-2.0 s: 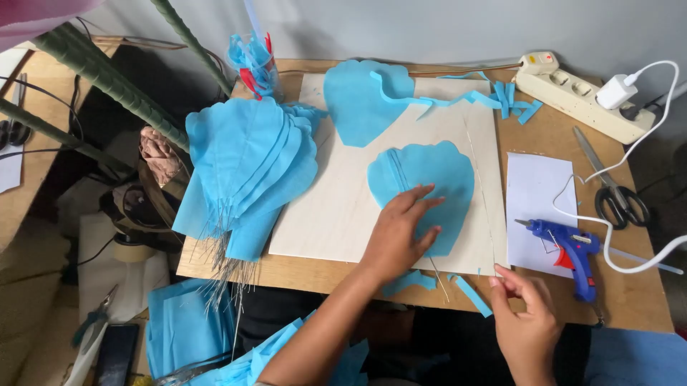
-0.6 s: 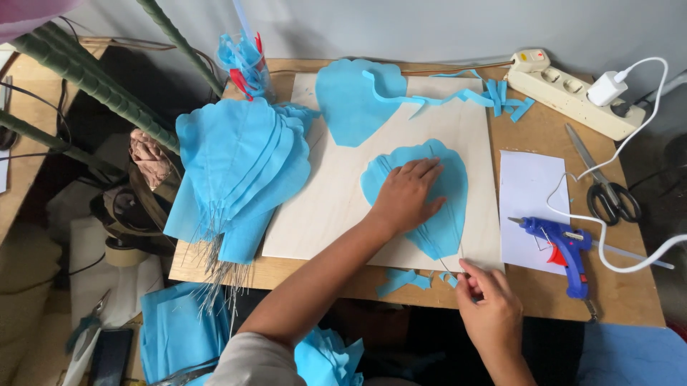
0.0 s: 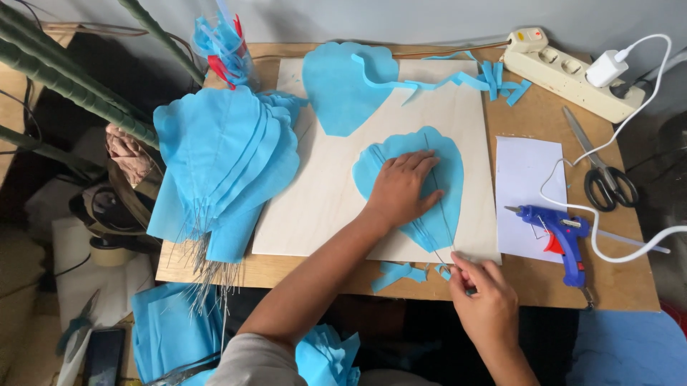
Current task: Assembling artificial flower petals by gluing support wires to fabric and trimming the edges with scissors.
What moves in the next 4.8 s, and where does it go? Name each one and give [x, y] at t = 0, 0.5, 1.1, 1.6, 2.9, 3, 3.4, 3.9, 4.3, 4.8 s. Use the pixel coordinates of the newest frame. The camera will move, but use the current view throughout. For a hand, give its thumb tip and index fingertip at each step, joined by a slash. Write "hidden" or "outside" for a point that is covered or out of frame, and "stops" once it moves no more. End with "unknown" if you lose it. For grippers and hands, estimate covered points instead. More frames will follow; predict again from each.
left hand: [440, 194]/[436, 160] [438, 195]/[432, 170] [439, 193]/[431, 171] [437, 192]/[432, 171] [419, 187]/[431, 163] stops
right hand: [456, 271]/[452, 255] [451, 272]/[448, 254] [454, 270]/[449, 253] [448, 266]/[447, 248] [446, 264]/[443, 247] [447, 263]/[442, 248] [448, 265]/[444, 248] [448, 264]/[442, 248] [449, 263]/[444, 249] [413, 291]/[422, 292]

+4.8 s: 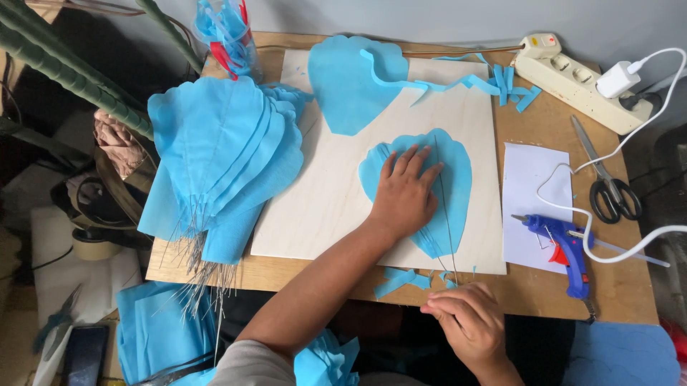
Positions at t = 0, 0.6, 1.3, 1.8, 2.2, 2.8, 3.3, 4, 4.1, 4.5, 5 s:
narrow blue fabric strip: [528, 99] [528, 99] [528, 99] [528, 99] [528, 99] [511, 105] [495, 112] [497, 272] [497, 289] [477, 303] [457, 302]
left hand: [429, 191]/[440, 164] [445, 202]/[440, 167] [447, 204]/[439, 167] [446, 204]/[439, 166] [446, 205]/[438, 164] [444, 206]/[439, 169] [448, 204]/[440, 169] [511, 283]/[498, 272] [503, 301]/[494, 290] [472, 302]/[472, 298] [444, 289]/[447, 264]
right hand: [420, 302]/[430, 303] [393, 329]/[410, 335] [458, 278]/[455, 274] [455, 278]/[450, 270] [465, 239]/[459, 231] [521, 115]/[520, 104] [511, 120]/[504, 108] [522, 278]/[521, 266] [498, 292]/[505, 277] [480, 308]/[496, 309] [482, 300]/[474, 303]

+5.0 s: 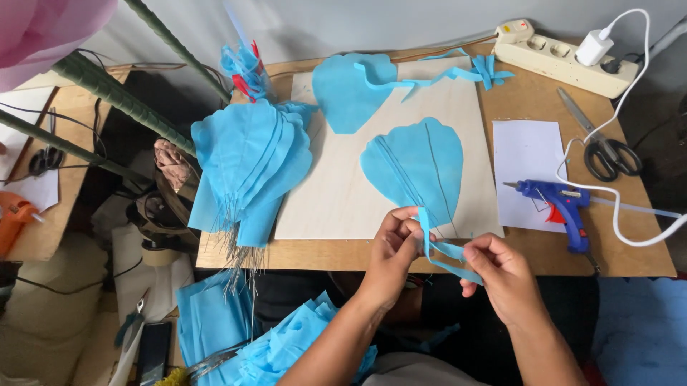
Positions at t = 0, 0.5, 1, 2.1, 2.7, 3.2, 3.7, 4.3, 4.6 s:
narrow blue fabric strip: [442, 250] [457, 240] [438, 206] [424, 288] [382, 290] [394, 276] [413, 227] [421, 229] [421, 226]
black-handled scissors: [598, 139] [598, 139] [598, 139] [598, 139] [594, 141] [608, 139] [546, 183] [454, 249] [450, 249]
left hand: [420, 230]/[422, 211] [416, 248]/[427, 229] [435, 260]/[442, 264] [453, 298]/[449, 265] [385, 271]/[389, 271] [399, 252]/[400, 255] [418, 207]/[420, 211] [430, 212]/[431, 218] [429, 212]/[429, 219]
right hand: [468, 249]/[464, 254] [504, 221]/[505, 217] [452, 128]/[446, 132] [435, 277]/[438, 279] [612, 158]/[628, 141] [609, 164]/[624, 135] unknown

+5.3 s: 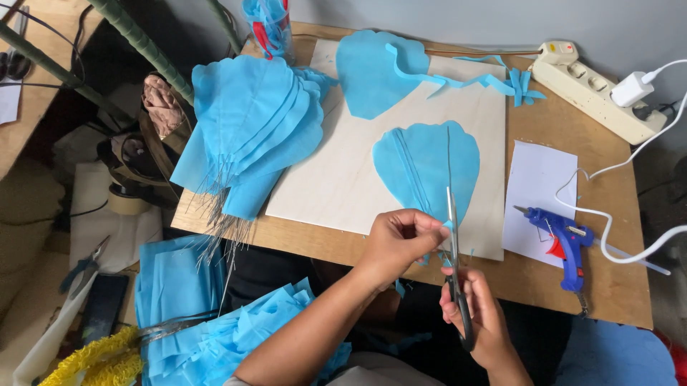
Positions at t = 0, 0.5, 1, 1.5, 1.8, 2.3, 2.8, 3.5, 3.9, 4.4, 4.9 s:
narrow blue fabric strip: [439, 238] [439, 246] [440, 249] [442, 252] [441, 253] [431, 247] [433, 243] [432, 247] [432, 250] [431, 250] [429, 243]
black-handled scissors: [455, 268] [460, 282] stops
left hand: [444, 232]/[445, 234] [441, 241]/[445, 240] [441, 244]/[445, 243] [442, 248]/[445, 249] [439, 246]/[443, 246] [450, 252]/[448, 254] [452, 245]/[448, 249] [454, 250]/[451, 253] [456, 252]/[450, 258] [451, 258]/[451, 258] [451, 246]/[449, 251]
right hand: [445, 302]/[445, 271] [452, 317]/[447, 285] [456, 322]/[449, 290] [455, 320]/[447, 287] [456, 322]/[448, 289] [462, 326]/[448, 288] [455, 319]/[448, 288] [460, 320]/[450, 289] stops

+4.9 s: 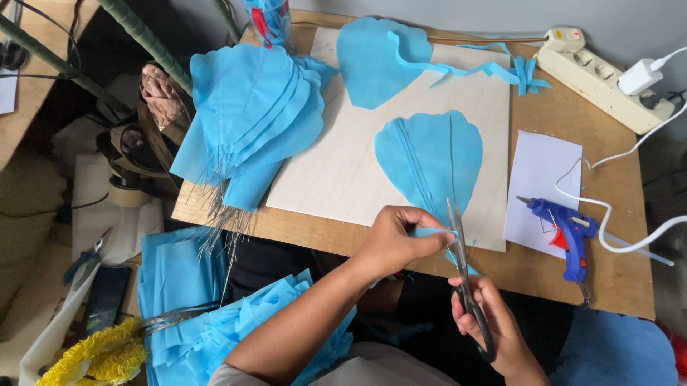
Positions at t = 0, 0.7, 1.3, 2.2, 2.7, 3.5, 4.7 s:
narrow blue fabric strip: [430, 233] [426, 235] [426, 238] [429, 217] [398, 238] [373, 245] [411, 212]
black-handled scissors: [464, 272] [469, 282] [467, 284] [506, 307] [661, 340] [623, 175] [615, 174]
left hand: [453, 236]/[451, 240] [444, 246]/[448, 246] [444, 249]/[449, 250] [420, 221]/[431, 215] [404, 228]/[412, 223] [382, 230]/[379, 235] [456, 168]/[455, 144]
right hand: [462, 313]/[451, 281] [469, 323]/[463, 291] [468, 324]/[460, 294] [530, 350]/[490, 321] [654, 362]/[671, 347] [629, 199]/[637, 193] [575, 239]/[592, 240]

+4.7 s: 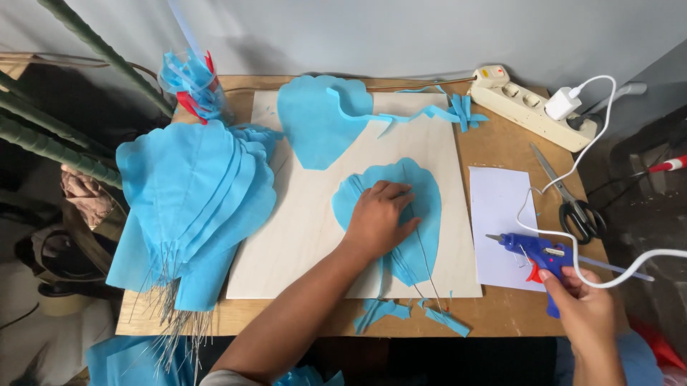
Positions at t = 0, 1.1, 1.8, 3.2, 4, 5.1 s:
blue hot glue gun: [545, 255] [467, 174] [449, 171] [443, 173] [445, 177] [447, 180]
right hand: [542, 275]/[557, 270] [453, 188]/[458, 189] [441, 183]/[447, 187] [435, 185]/[441, 193] [436, 190]/[445, 195] [440, 192]/[448, 196]

